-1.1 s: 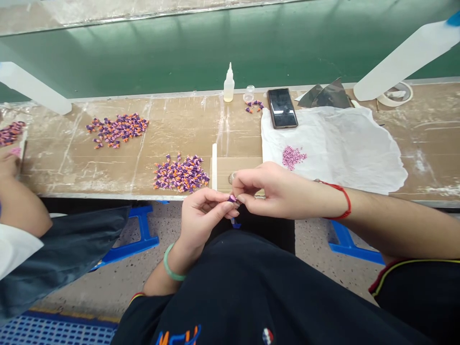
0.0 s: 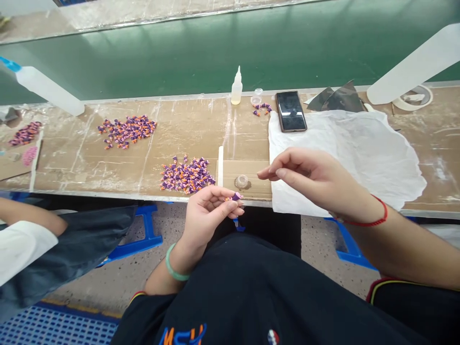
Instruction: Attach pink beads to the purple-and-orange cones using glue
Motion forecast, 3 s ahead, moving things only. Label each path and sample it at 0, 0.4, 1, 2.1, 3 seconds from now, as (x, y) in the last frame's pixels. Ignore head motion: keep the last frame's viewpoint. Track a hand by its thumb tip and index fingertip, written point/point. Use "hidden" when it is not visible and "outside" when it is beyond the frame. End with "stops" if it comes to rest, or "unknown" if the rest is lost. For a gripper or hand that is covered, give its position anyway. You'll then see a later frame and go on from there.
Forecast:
purple-and-orange cone: (235, 197) (170, 186) hidden hidden hidden
pile of purple-and-orange cones: (187, 176) (187, 176) (184, 177) (189, 156) (201, 85)
left hand: (240, 201)/(233, 198) (175, 191)/(176, 191) (193, 200)/(160, 166) (198, 175)/(183, 135) (208, 93)/(198, 70)

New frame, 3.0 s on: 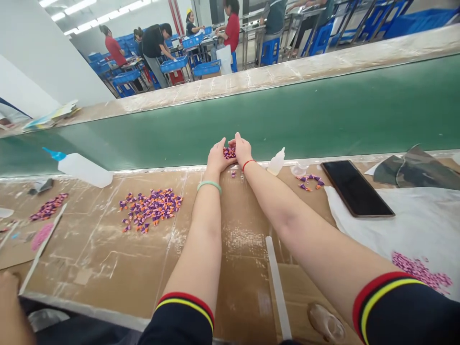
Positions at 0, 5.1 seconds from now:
pile of purple-and-orange cones: (229, 151) (324, 138)
pile of purple-and-orange cones: (149, 209) (232, 233)
left hand: (237, 159)/(226, 139) (225, 272)/(225, 269)

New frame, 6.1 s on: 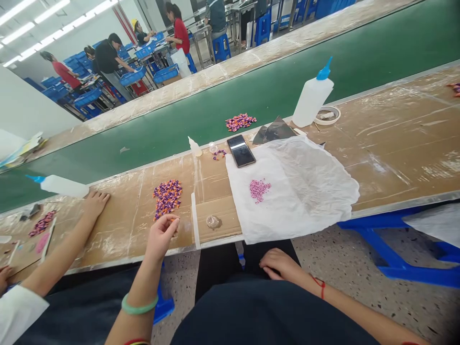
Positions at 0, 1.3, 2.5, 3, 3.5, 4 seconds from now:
purple-and-orange cone: hidden (192, 237) (231, 233) (229, 234) (225, 237) (194, 235)
left hand: (181, 220)/(179, 222) (192, 234)/(190, 235) (228, 230)/(232, 237) (226, 233)/(228, 240) (224, 232)/(224, 240) (196, 236)/(196, 237)
right hand: (265, 266)/(263, 275) (258, 204)/(258, 207) (238, 224)/(238, 233) (231, 229)/(232, 237) (229, 233)/(231, 239) (219, 220)/(220, 222)

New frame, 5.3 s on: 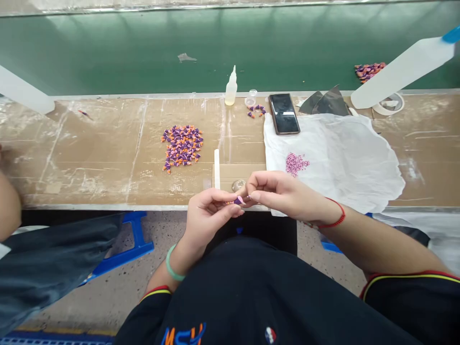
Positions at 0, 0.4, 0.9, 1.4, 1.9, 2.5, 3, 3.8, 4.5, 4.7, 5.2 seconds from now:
purple-and-orange cone: (238, 201) (245, 204) (250, 207) (250, 207) (252, 208) (200, 194) (192, 191) stops
purple-and-orange cone: hidden hidden hidden hidden hidden hidden hidden (241, 193) (250, 204) (249, 206) (266, 205)
left hand: (242, 206)/(235, 201) (249, 211)/(243, 205) (253, 212)/(248, 208) (252, 214)/(249, 209) (253, 213)/(252, 210) (198, 195)/(199, 197) (170, 170)/(169, 172) (244, 197)/(239, 195) (261, 210)/(252, 210) (260, 208)/(251, 212) (273, 204)/(266, 206)
right hand: (245, 199)/(256, 201) (251, 205)/(261, 209) (257, 207)/(257, 213) (262, 210)/(266, 218) (263, 208)/(265, 217) (289, 185)/(286, 188) (296, 181)/(292, 184) (295, 179)/(293, 183) (297, 178)/(293, 179) (292, 178)/(291, 181) (288, 181)/(290, 186)

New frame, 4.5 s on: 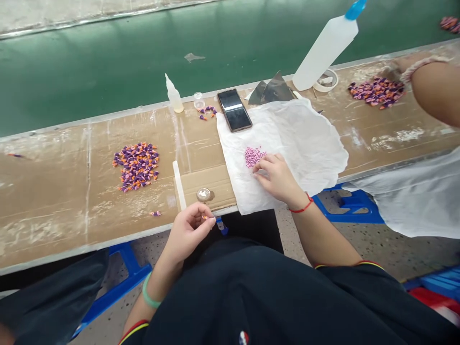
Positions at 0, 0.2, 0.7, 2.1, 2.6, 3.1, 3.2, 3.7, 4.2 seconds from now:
purple-and-orange cone: (206, 218) (206, 220) (221, 215) (219, 214) (222, 212) (220, 219) (219, 219) (215, 228) hidden
left hand: (217, 221)/(210, 223) (217, 220)/(210, 225) (226, 213)/(222, 215) (222, 210)/(220, 215) (221, 213)/(221, 221) (223, 214)/(220, 222) (224, 214)/(219, 223) (222, 217)/(213, 227) (214, 223)/(216, 236)
right hand: (257, 174)/(254, 175) (253, 175)/(252, 177) (243, 182)/(246, 187) (222, 213)/(221, 216) (229, 207)/(227, 212) (228, 211)/(231, 218) (227, 211)/(231, 218) (223, 214)/(220, 224) (221, 218)/(226, 224)

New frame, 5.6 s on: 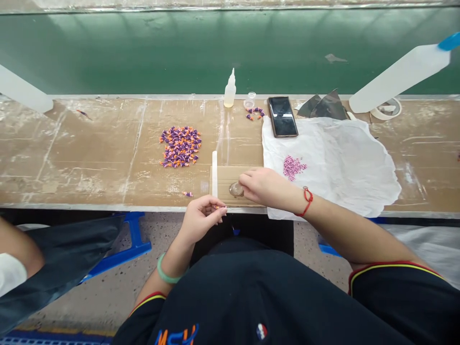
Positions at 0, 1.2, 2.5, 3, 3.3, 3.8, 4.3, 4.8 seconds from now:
purple-and-orange cone: (224, 208) (242, 208) (193, 190) (187, 195) stops
purple-and-orange cone: hidden hidden hidden hidden hidden (191, 188) (227, 211) (232, 214)
left hand: (231, 211)/(223, 210) (250, 215)/(240, 211) (196, 194)/(196, 193) (161, 167)/(163, 166) (164, 164)/(164, 165) (191, 187)/(186, 185) (230, 210)/(225, 210) (233, 212)/(230, 213)
right hand: (241, 187)/(248, 192) (252, 209)/(252, 217) (285, 182)/(278, 186) (300, 180)/(293, 182) (308, 180)/(301, 182) (302, 184)/(297, 185) (294, 180)/(290, 183) (291, 179)/(288, 183)

